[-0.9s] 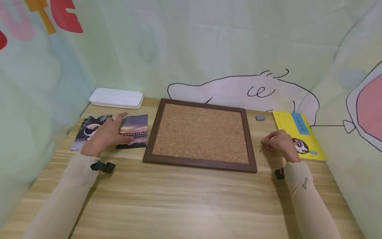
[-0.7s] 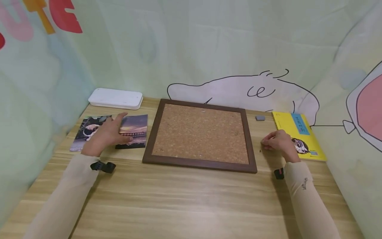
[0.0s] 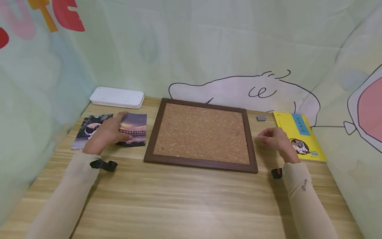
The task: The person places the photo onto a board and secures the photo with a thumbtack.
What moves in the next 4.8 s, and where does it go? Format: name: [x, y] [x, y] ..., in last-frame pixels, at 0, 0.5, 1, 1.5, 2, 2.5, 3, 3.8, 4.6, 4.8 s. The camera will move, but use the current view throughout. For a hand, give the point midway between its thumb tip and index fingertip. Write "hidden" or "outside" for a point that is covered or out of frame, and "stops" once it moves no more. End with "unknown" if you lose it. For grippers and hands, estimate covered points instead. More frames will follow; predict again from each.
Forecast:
sunset bridge photo: [133, 129] [129, 119] [154, 116] [170, 120] [175, 128] [175, 130] stops
small thumbtack: [259, 136] [249, 127] [237, 120] [221, 117] [205, 116] [194, 115] [184, 116] [177, 120] stops
left hand: [123, 124] [121, 112] [143, 109] [159, 115] [164, 121] [164, 124] stops
right hand: [251, 136] [241, 126] [230, 118] [214, 116] [199, 115] [187, 114] [177, 116] [171, 120] stops

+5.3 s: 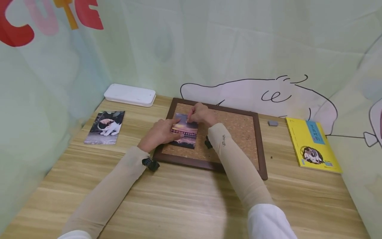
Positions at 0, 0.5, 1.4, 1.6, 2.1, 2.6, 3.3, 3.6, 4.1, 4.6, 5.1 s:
black and white cat photo: [105, 127] [105, 127] [105, 127] [105, 127] [105, 127] [109, 128] [110, 128] [110, 128] [111, 129] [120, 125] [145, 120]
small thumbtack: [272, 157] [272, 157] [272, 157] [272, 157] [272, 157] [272, 157] [272, 157] [271, 156] [271, 156] [272, 152] [270, 146]
left hand: [175, 127] [175, 126] [146, 114] [137, 113] [114, 115] [101, 115] [102, 121] [101, 121] [95, 118] [104, 112] [127, 106]
right hand: [182, 120] [182, 119] [220, 125] [228, 128] [241, 134] [251, 140] [263, 152] [263, 155] [263, 155] [263, 150] [261, 144]

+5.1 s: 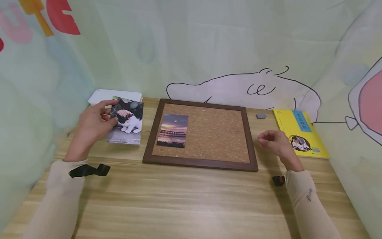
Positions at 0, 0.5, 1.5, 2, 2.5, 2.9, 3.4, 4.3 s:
black and white cat photo: [126, 121] [157, 121] [193, 117] [208, 121] [221, 126] [230, 132] [233, 135] [233, 136]
small thumbtack: [258, 139] [258, 138] [251, 130] [250, 128] [249, 128] [249, 128] [249, 128] [234, 124]
left hand: [112, 110] [140, 109] [175, 106] [191, 109] [204, 115] [213, 120] [215, 126] [216, 128]
right hand: [250, 138] [250, 137] [242, 128] [242, 126] [242, 125] [241, 126] [240, 125] [227, 123]

